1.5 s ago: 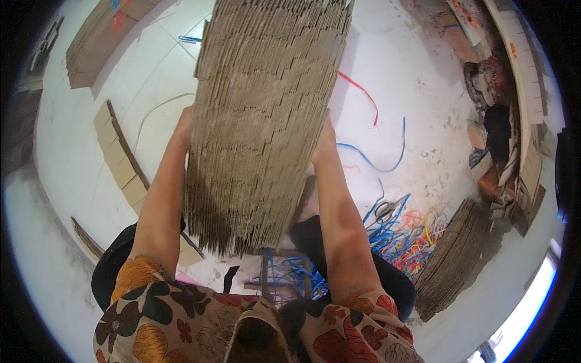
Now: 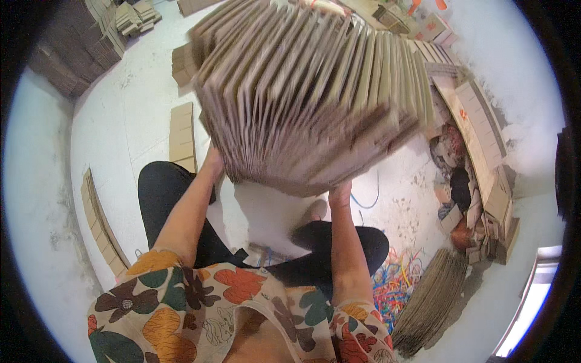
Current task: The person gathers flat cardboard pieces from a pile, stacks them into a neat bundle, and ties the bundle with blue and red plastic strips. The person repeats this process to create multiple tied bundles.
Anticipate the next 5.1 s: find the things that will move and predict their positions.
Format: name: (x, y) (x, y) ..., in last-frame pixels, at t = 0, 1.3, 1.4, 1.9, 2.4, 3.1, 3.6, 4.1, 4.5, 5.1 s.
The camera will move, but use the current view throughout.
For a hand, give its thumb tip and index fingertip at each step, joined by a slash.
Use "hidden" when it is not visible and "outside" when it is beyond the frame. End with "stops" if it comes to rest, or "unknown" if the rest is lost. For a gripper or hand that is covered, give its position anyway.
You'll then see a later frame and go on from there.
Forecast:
large stack of flat cardboard pieces: (304, 104) (280, 115) (290, 121) (303, 147) (301, 153) (308, 145) stops
left hand: (224, 123)/(233, 119) (219, 108)/(223, 108) (235, 95)/(237, 97) (269, 124)/(268, 130) (282, 144)/(272, 140) stops
right hand: (347, 164)/(344, 154) (333, 162)/(312, 164) (342, 152)/(321, 161) (339, 150)/(330, 159) (324, 163)/(325, 167) (280, 129)/(286, 110) (361, 111)/(369, 112) (360, 113)/(363, 110) (356, 110)/(360, 112) (354, 106)/(357, 102)

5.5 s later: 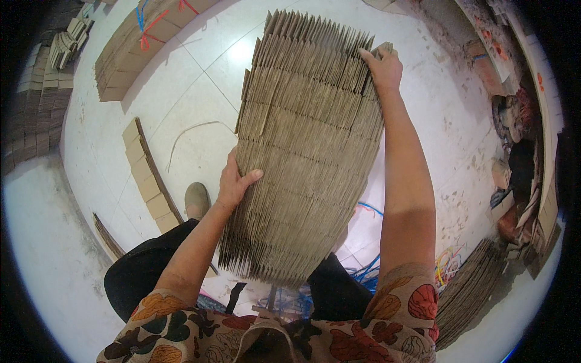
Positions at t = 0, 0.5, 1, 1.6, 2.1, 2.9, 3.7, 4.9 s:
large stack of flat cardboard pieces: (302, 148) (303, 147) (300, 148) (301, 148) (301, 148) (304, 150) (309, 153) (303, 163)
small stack of flat cardboard pieces: hidden hidden hidden hidden hidden hidden (261, 139) (236, 118)
left hand: (260, 172)/(242, 147) (260, 172)/(242, 147) (258, 173)/(241, 148) (259, 173)/(243, 148) (260, 173)/(242, 149) (261, 174)/(240, 149) (264, 175)/(240, 148) (218, 130)/(202, 114)
right hand: (360, 53)/(378, 51) (368, 57)/(378, 48) (354, 55)/(367, 54) (350, 49)/(362, 49) (335, 46)/(350, 49) (342, 52)/(320, 35) (329, 44)/(306, 33) (262, 177)/(262, 148)

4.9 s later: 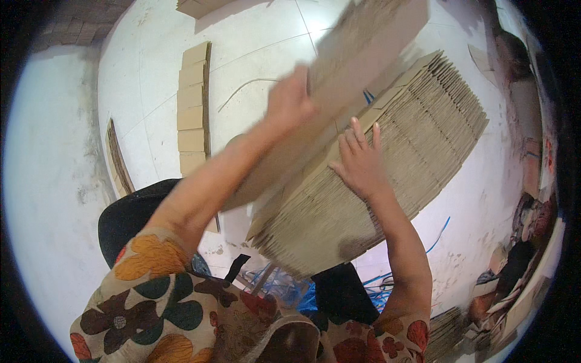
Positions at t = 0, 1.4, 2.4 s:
large stack of flat cardboard pieces: (377, 172) (391, 161) (399, 172)
small stack of flat cardboard pieces: (331, 95) (233, 88) (233, 88)
left hand: (317, 100)/(308, 74) (364, 95)/(352, 85) (345, 76)/(351, 77)
right hand: (332, 165)/(345, 138) (329, 156)/(344, 152) (333, 161)/(344, 158)

